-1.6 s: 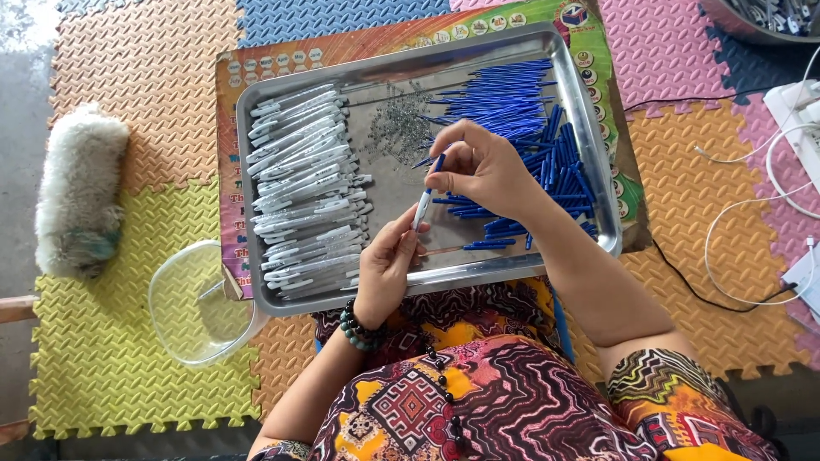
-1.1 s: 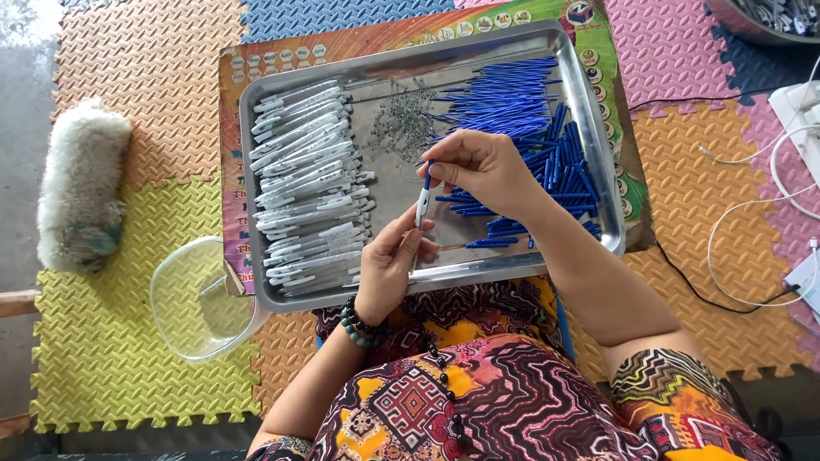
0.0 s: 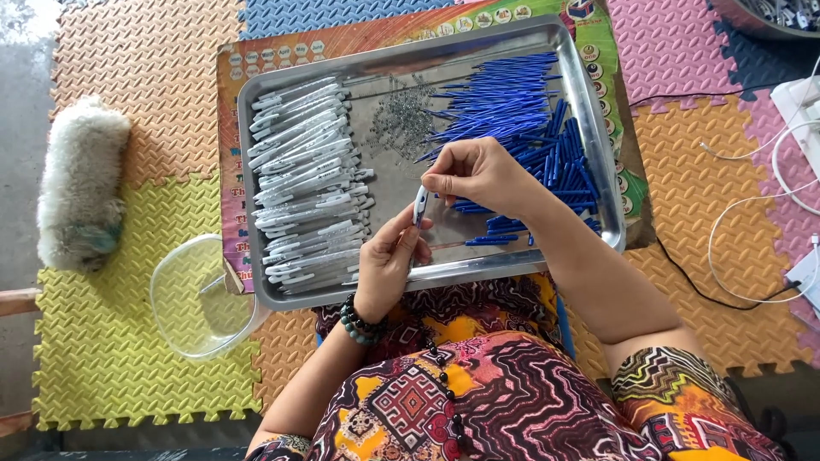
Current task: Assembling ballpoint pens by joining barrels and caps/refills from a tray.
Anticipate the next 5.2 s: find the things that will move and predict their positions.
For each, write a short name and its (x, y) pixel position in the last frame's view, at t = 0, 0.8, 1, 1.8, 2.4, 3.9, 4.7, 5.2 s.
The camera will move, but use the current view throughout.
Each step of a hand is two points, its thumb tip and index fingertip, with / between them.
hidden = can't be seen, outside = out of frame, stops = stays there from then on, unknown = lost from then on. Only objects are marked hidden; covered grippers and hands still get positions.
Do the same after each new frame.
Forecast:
white pen barrel: (419, 213) (225, 223) (157, 261) hidden hidden hidden hidden hidden
white pen barrel: hidden hidden hidden hidden (379, 207) (402, 212) stops
short blue pen plunger: (424, 186) (208, 206) (156, 233) hidden hidden hidden hidden hidden
pile of blue pen plungers: (548, 177) (548, 177) (548, 177) (548, 177) (548, 177) (548, 177) (498, 162) (482, 136)
left hand: (414, 229)/(418, 202) (256, 247)/(230, 227) (159, 267)/(150, 254) (325, 242)/(332, 225) (389, 216)/(376, 185) (402, 222)/(403, 196) stops
right hand: (422, 183)/(425, 185) (443, 142)/(442, 137) (431, 150)/(432, 145) (412, 170)/(415, 166) (425, 155)/(421, 135) (468, 151)/(470, 144) (484, 221)/(461, 210) (438, 190)/(421, 162)

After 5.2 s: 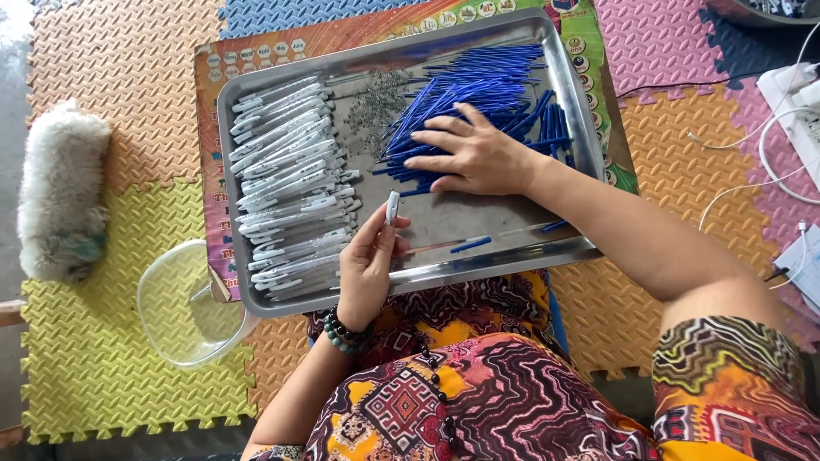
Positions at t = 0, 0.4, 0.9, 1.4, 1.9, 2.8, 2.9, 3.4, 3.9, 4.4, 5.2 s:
short blue pen plunger: hidden hidden hidden hidden hidden (503, 199) (503, 199) (503, 199) (503, 199) (506, 202) (382, 180)
thin blue ink refill: hidden hidden hidden hidden hidden (424, 140) (420, 148) (415, 149) (401, 180) hidden hidden
left hand: (390, 229)/(391, 201) (375, 225)/(376, 198) (378, 226)/(379, 201) (379, 223)/(378, 195) (371, 224)/(367, 195) (389, 230)/(386, 198) (391, 231)/(387, 200) (397, 235)/(393, 202) (397, 236)/(395, 204) (382, 225)/(370, 193) (381, 227)/(382, 197)
right hand: (426, 192)/(408, 164) (450, 245)/(441, 240) (409, 189)/(404, 182) (496, 207)/(502, 199) (461, 181)/(463, 172) (453, 100)/(450, 97) (447, 110)/(446, 106) (431, 102)/(435, 102) (409, 157)/(387, 163) (520, 194)/(512, 193) (388, 161)/(386, 164)

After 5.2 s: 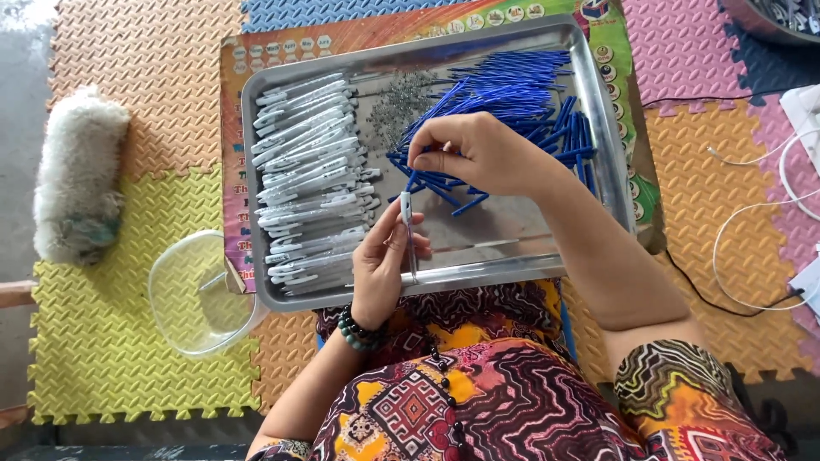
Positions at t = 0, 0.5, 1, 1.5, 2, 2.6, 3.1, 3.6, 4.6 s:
white pen barrel: (409, 230) (414, 232) (413, 233) (410, 233) (410, 233) (412, 233) (384, 217) (144, 276) (218, 296)
short blue pen plunger: (411, 179) (416, 177) (414, 184) (409, 191) (410, 194) (413, 195) (385, 181) (139, 249) hidden
left hand: (401, 226)/(403, 196) (407, 228)/(410, 200) (405, 227)/(409, 201) (402, 227)/(408, 203) (402, 230)/(408, 207) (403, 224)/(412, 202) (389, 245)/(387, 213) (149, 286)/(138, 273) (330, 208)/(334, 193)
right hand: (415, 160)/(412, 163) (409, 167)/(395, 159) (407, 166)/(405, 160) (410, 177)/(403, 174) (416, 190)/(401, 189) (416, 196)/(411, 197) (426, 144)/(415, 116) (378, 168)/(385, 163) (422, 130)/(418, 131)

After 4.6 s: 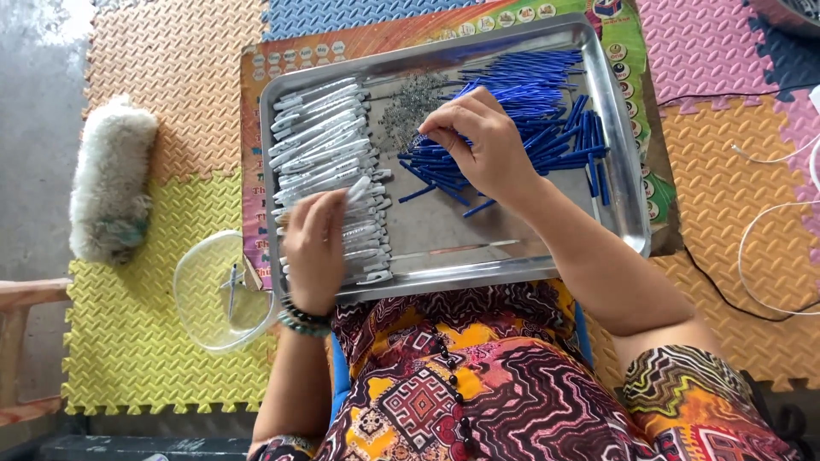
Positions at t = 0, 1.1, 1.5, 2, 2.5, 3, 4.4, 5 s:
white pen barrel: (355, 195) (421, 220) stops
thin blue ink refill: hidden hidden hidden (459, 100) (443, 152) hidden hidden hidden
left hand: (340, 207)/(344, 192) (414, 218)/(425, 205) (418, 225)/(429, 208) stops
right hand: (427, 129)/(423, 130) (417, 168)/(411, 172) (452, 102)/(441, 89) (467, 92)/(465, 94) (464, 110)/(456, 117) (430, 167)/(407, 162) (445, 163)/(435, 157) (427, 167)/(423, 154)

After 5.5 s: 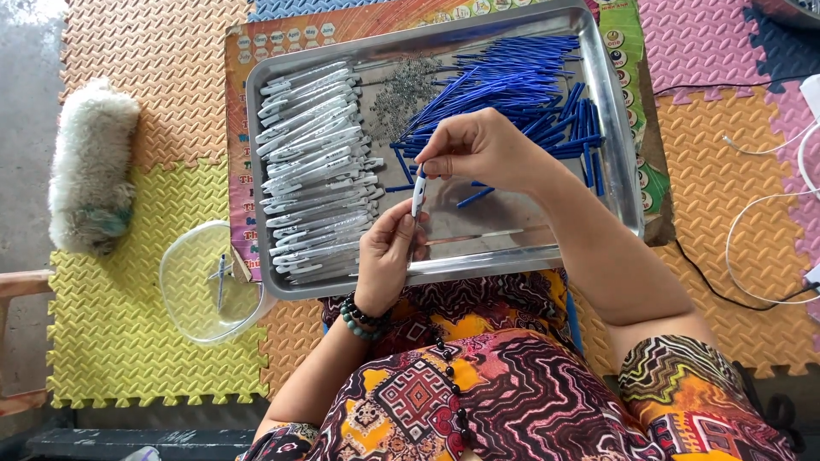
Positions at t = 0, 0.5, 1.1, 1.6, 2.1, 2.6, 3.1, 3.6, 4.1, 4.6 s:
white pen barrel: (415, 211) (416, 211) (407, 212) (138, 222) (176, 255) (216, 290) stops
short blue pen plunger: (420, 172) (422, 176) (408, 175) (128, 195) hidden hidden hidden hidden hidden hidden
left hand: (407, 218)/(417, 199) (408, 218)/(418, 201) (400, 217)/(411, 199) (143, 240)/(132, 226) (259, 198)/(253, 174) (312, 186)/(312, 171) (308, 178)/(306, 169) (413, 205)/(420, 195) (415, 209)/(426, 197) (407, 200)/(405, 168)
right hand: (423, 168)/(419, 162) (426, 175)/(423, 173) (423, 150)/(414, 139) (416, 124)/(388, 125) (399, 120)/(412, 127) (436, 112)/(428, 110) (434, 106)/(432, 104) (425, 123)/(428, 112) (419, 146)/(423, 139) (425, 138)/(429, 131)

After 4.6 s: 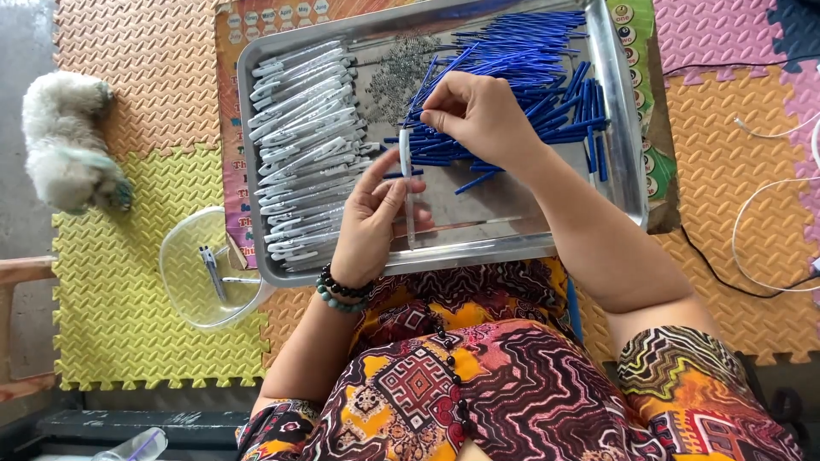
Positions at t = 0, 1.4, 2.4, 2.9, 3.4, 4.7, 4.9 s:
white pen barrel: (407, 186) (412, 194) (393, 199) (402, 201) (405, 200) (416, 198) (416, 198)
thin blue ink refill: hidden hidden hidden hidden (455, 70) (445, 126) (445, 126)
left hand: (402, 185)/(400, 151) (414, 198)/(396, 157) (396, 206)/(388, 173) (407, 209)/(400, 178) (410, 210)/(405, 181) (417, 214)/(415, 183) (417, 213)/(416, 183)
right hand: (420, 120)/(425, 112) (404, 145)/(405, 134) (417, 173)/(421, 167) (473, 79)/(473, 84) (475, 83)/(481, 77) (478, 67)/(468, 81) (479, 68)/(468, 79)

